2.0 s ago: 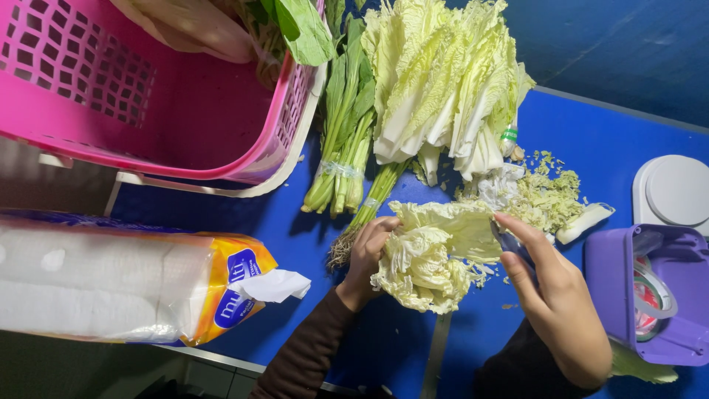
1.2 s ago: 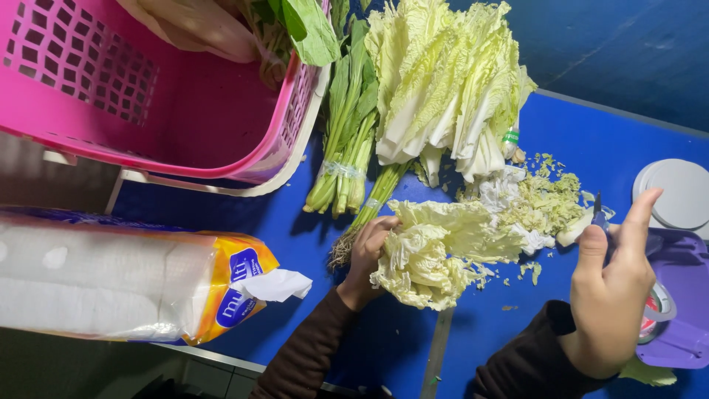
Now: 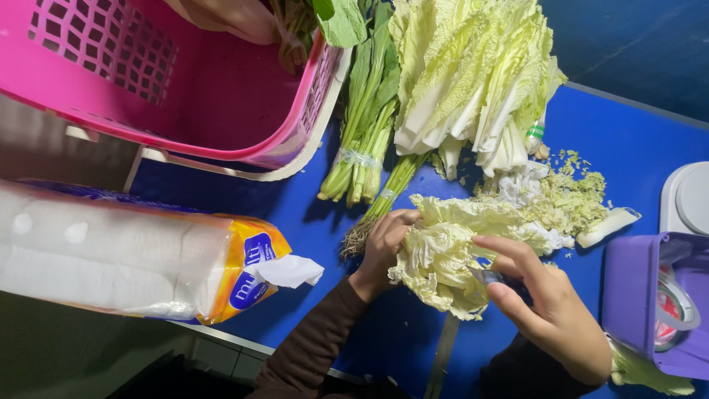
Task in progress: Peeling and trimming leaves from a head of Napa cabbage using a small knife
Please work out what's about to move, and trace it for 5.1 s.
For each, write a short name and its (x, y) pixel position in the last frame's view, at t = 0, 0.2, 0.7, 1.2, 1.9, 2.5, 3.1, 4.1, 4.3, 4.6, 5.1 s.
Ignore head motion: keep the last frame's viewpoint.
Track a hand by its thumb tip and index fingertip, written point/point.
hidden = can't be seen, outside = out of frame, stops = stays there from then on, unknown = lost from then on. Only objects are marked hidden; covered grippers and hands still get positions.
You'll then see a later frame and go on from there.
head of Napa cabbage: (441, 258) (440, 258) (442, 259) (444, 260) (453, 266) (448, 263) (450, 264) stops
small knife with blue handle: (489, 276) (487, 271) (497, 262) (627, 223) (527, 245) (619, 228) (613, 225) (510, 248) (509, 242) (535, 243) (593, 226)
right hand: (492, 287)/(475, 245) (485, 282)/(468, 241) (498, 274)/(479, 247) (632, 230)/(705, 197) (522, 258)/(520, 213) (613, 232)/(629, 195) (608, 227)/(647, 223) (499, 260)/(507, 209) (499, 254)/(502, 211) (525, 252)/(528, 215) (586, 236)/(611, 192)

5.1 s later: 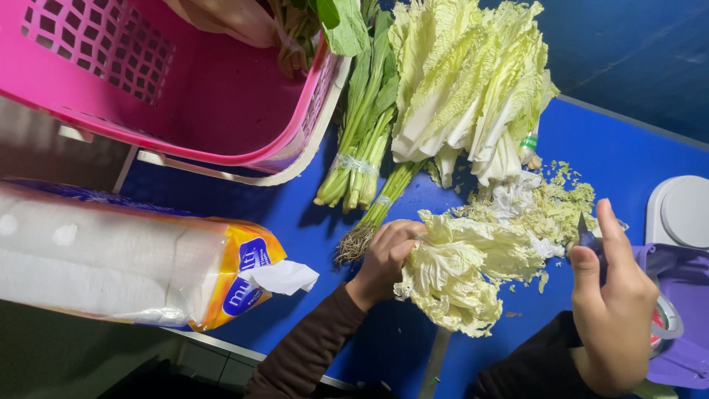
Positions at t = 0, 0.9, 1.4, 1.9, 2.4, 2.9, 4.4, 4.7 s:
head of Napa cabbage: (451, 275) (461, 286) (453, 276) (429, 244) (431, 247) (421, 229) (419, 224) (416, 222)
small knife with blue handle: (588, 237) (511, 258) (571, 245) (617, 233) (560, 259) (477, 244) (588, 235) (592, 238)
left hand: (424, 246)/(414, 246) (429, 253)/(428, 253) (429, 249)/(417, 245) (416, 253)/(394, 222) (417, 251)/(402, 226) (416, 247)/(401, 217) (420, 253)/(402, 217) (402, 230)/(402, 227)
right hand: (581, 246)/(606, 204) (504, 269)/(500, 226) (565, 254)/(579, 213) (610, 239)/(626, 231) (557, 269)/(569, 222) (472, 254)/(478, 208) (583, 243)/(596, 204) (593, 251)/(595, 238)

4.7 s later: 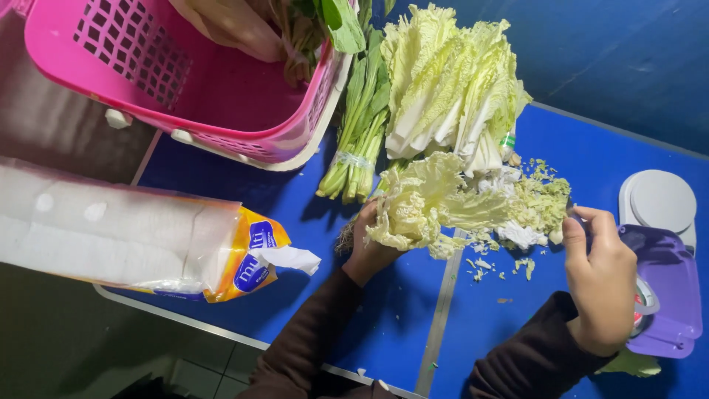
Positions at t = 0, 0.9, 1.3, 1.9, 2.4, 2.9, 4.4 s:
small knife with blue handle: (572, 212) (511, 229) (482, 237) (559, 222) hidden hidden (583, 213)
left hand: (406, 215)/(405, 212) (429, 243)/(415, 220) (434, 245)/(416, 222) (432, 244)/(419, 218) (433, 244)/(418, 219) (434, 248)/(418, 219) (419, 244)/(397, 206)
right hand: (573, 221)/(576, 213) (469, 250)/(455, 206) (481, 246)/(464, 220) (555, 225)/(570, 195) (479, 243)/(472, 199) (468, 246)/(458, 205) (586, 213)/(600, 205)

